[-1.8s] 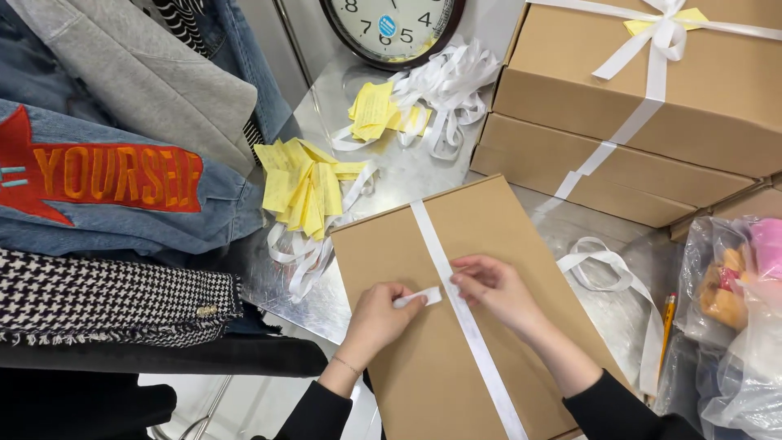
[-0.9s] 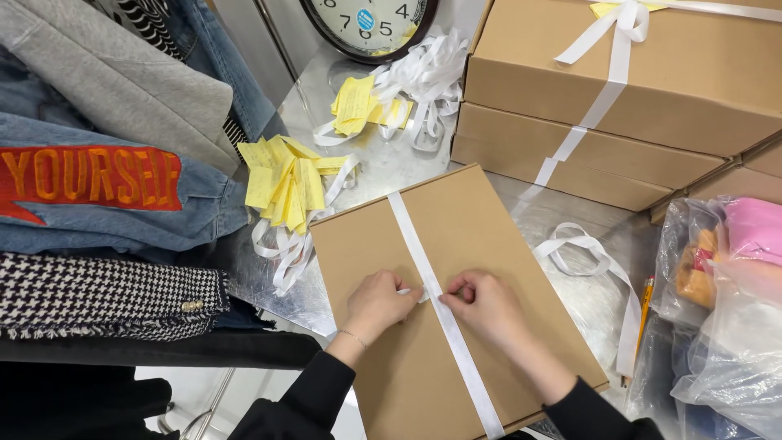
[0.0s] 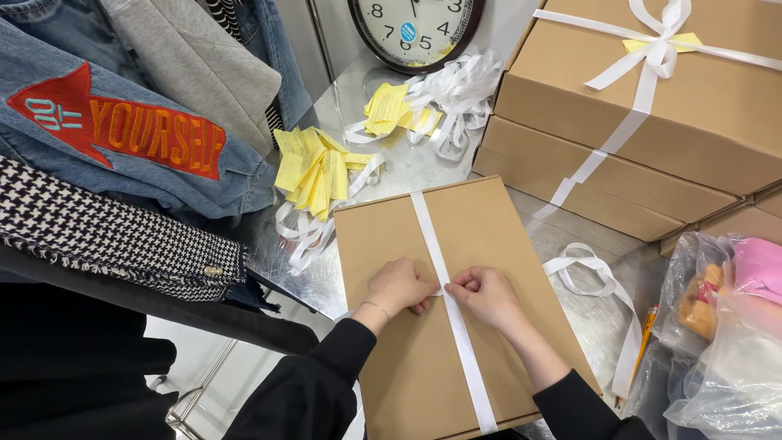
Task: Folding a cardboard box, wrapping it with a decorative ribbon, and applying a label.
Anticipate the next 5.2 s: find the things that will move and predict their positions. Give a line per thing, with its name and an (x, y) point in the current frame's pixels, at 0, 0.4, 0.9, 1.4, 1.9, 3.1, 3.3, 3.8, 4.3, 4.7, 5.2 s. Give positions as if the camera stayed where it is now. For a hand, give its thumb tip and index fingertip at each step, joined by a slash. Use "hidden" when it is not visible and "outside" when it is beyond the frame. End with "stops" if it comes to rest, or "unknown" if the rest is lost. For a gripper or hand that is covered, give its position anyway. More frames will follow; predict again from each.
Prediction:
long white ribbon: (445, 290) (443, 289) (442, 289) (448, 291) (447, 289) (442, 280) (437, 286) (448, 275) (445, 271) (441, 272) (441, 283)
left hand: (433, 290)/(427, 305) (431, 284)/(431, 299) (423, 291)/(421, 299) (437, 287)/(424, 305) (443, 280)/(430, 300) (346, 279)/(344, 275) (361, 282)/(353, 269) (340, 327)/(331, 318) (344, 329)/(334, 331) (323, 319)/(318, 321) (362, 320)/(358, 305)
right hand: (452, 291)/(455, 288) (467, 280)/(465, 273) (467, 281)/(466, 277) (463, 286)/(459, 278) (457, 286)/(452, 283) (714, 214)/(694, 246) (536, 266)/(530, 240) (483, 281)/(479, 265) (489, 270)/(499, 264) (490, 260)/(507, 265) (540, 252)/(555, 261)

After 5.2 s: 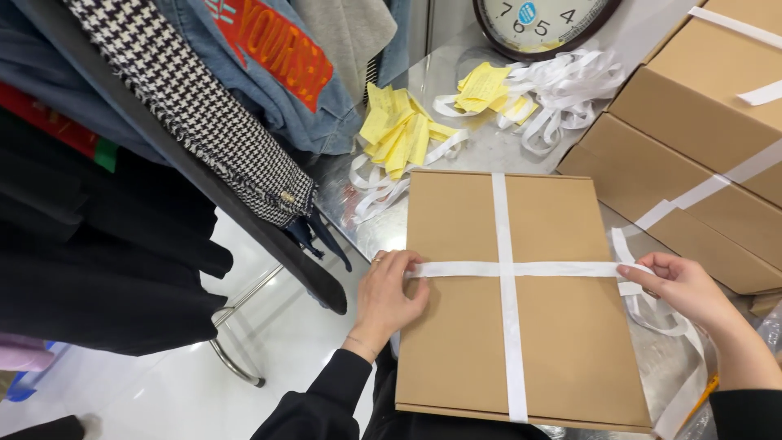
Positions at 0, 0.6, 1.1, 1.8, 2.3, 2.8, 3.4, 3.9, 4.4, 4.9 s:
long white ribbon: (506, 269) (502, 279) (494, 277) (511, 276) (562, 278) (533, 278) (528, 276) (533, 280) (531, 291) (531, 291)
left hand: (420, 280)/(420, 265) (553, 323)/(541, 278) (552, 321)/(541, 275) (573, 309)/(558, 273) (559, 270)/(564, 278) (477, 291)/(501, 286) (518, 283)/(555, 276) (464, 284)/(493, 259) (481, 293)/(463, 318) (558, 325)/(559, 331)
right hand: (620, 269)/(636, 283) (679, 290)/(703, 299) (758, 316)/outside outside (543, 358)/(520, 351) (543, 275)/(526, 280) (638, 308)/(642, 327) (536, 296)/(540, 276) (574, 293)/(572, 273) (552, 324)/(549, 316)

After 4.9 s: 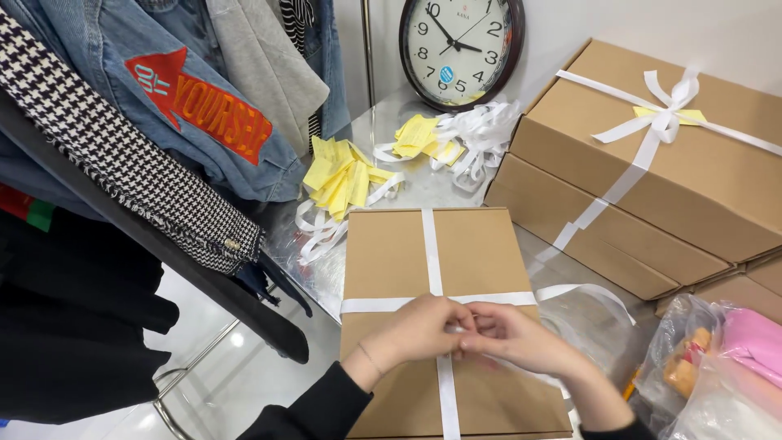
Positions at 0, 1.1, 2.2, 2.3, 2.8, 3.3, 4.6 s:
long white ribbon: (442, 312) (436, 308) (439, 310) (440, 309) (436, 306) (436, 308) (431, 294)
left hand: (465, 340)/(467, 346) (440, 333)/(421, 337) (430, 327)/(421, 328) (418, 322)/(415, 326) (198, 304)/(194, 305) (400, 310)/(396, 295) (380, 283)/(374, 292)
right hand: (460, 340)/(461, 333) (475, 313)/(487, 324) (454, 318)/(464, 325) (455, 317)/(471, 328) (528, 293)/(527, 305) (537, 290)/(533, 308) (558, 283)/(566, 289)

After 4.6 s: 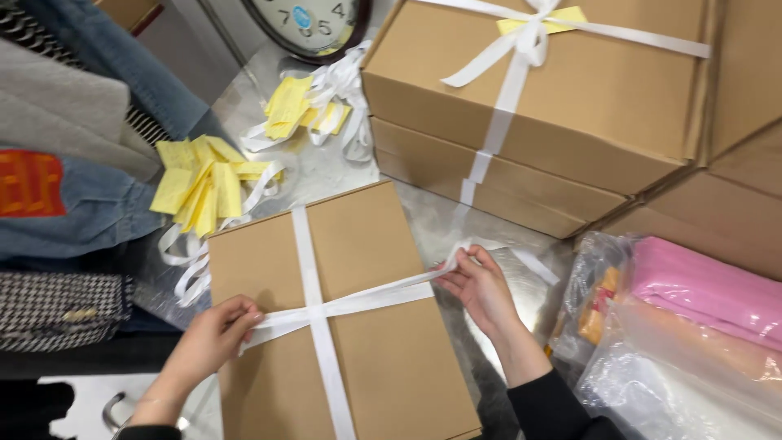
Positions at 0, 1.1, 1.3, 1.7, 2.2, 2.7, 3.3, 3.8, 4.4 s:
long white ribbon: (316, 312) (285, 328) (307, 327) (305, 318) (314, 309) (318, 303) (332, 303) (351, 303) (332, 313)
left hand: (259, 314)/(253, 328) (297, 258)/(322, 261) (314, 279)/(330, 299) (289, 264)/(303, 245) (131, 307)/(142, 284) (40, 353)/(53, 332) (38, 381)/(43, 366) (210, 348)/(208, 329) (293, 322)/(285, 324)
right hand: (458, 255)/(466, 260) (257, 337)/(269, 354) (318, 335)/(327, 342) (309, 322)/(305, 322) (432, 255)/(419, 259) (477, 257)/(462, 266) (483, 253)/(476, 270) (433, 281)/(443, 267) (367, 300)/(377, 300)

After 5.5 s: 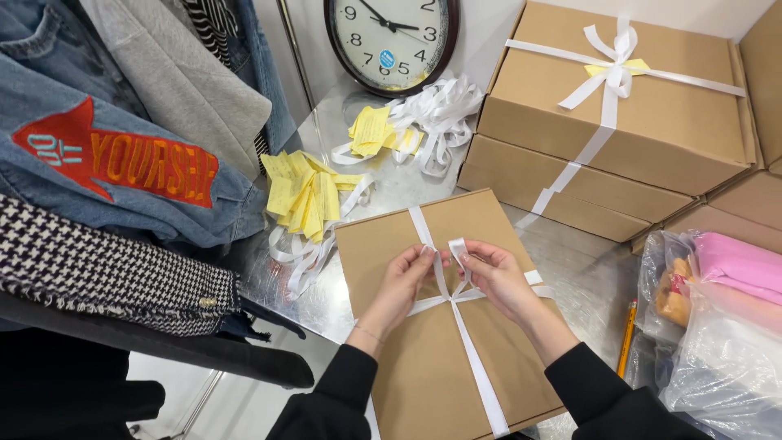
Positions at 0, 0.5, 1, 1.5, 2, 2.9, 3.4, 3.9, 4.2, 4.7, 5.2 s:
left hand: (433, 250)/(440, 249) (458, 267)/(444, 253) (453, 277)/(443, 254) (435, 276)/(446, 258) (402, 290)/(400, 293) (392, 333)/(376, 332) (433, 401)/(425, 399) (403, 289)/(395, 286) (396, 288)/(382, 294) (374, 296)/(370, 283) (443, 302)/(439, 297)
right hand: (457, 256)/(453, 244) (453, 257)/(456, 245) (460, 256)/(456, 250) (465, 281)/(449, 280) (488, 288)/(487, 281) (530, 281)/(534, 281) (523, 374)/(518, 371) (509, 306)/(514, 298) (512, 293)/(517, 295) (546, 278)/(545, 275) (453, 303)/(452, 294)

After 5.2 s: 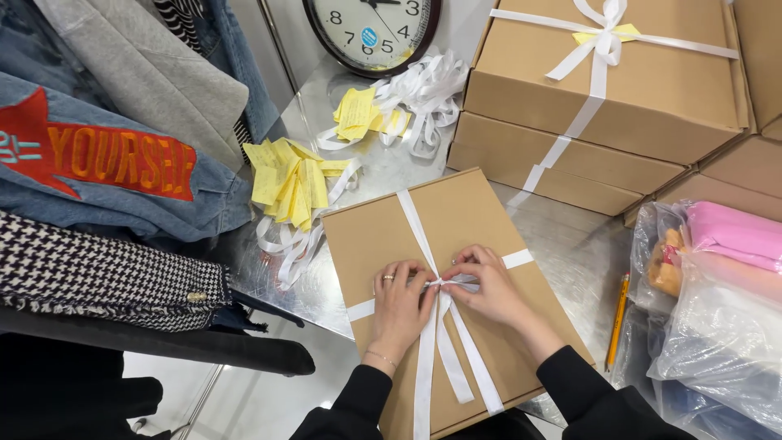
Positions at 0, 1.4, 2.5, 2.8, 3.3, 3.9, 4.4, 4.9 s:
flat brown cardboard box: (447, 298) (474, 273) (486, 252) (485, 233) stops
long white ribbon: (440, 282) (468, 260) (488, 243) stops
yellow paper label: hidden hidden hidden hidden (362, 105) (357, 103) (462, 150) (516, 252)
left hand: (435, 288)/(431, 284) (438, 356)/(443, 358) (371, 277)/(356, 287) (353, 194)/(346, 193) (354, 134)/(357, 120) (350, 108)/(352, 110) (424, 142)/(431, 150) (491, 229)/(507, 232)
right hand: (446, 289)/(444, 280) (610, 266)/(609, 274) (585, 272)/(607, 253) (521, 207)/(516, 200) (443, 169)/(439, 169) (445, 176)/(442, 177) (468, 177)/(515, 158) (522, 277)/(515, 273)

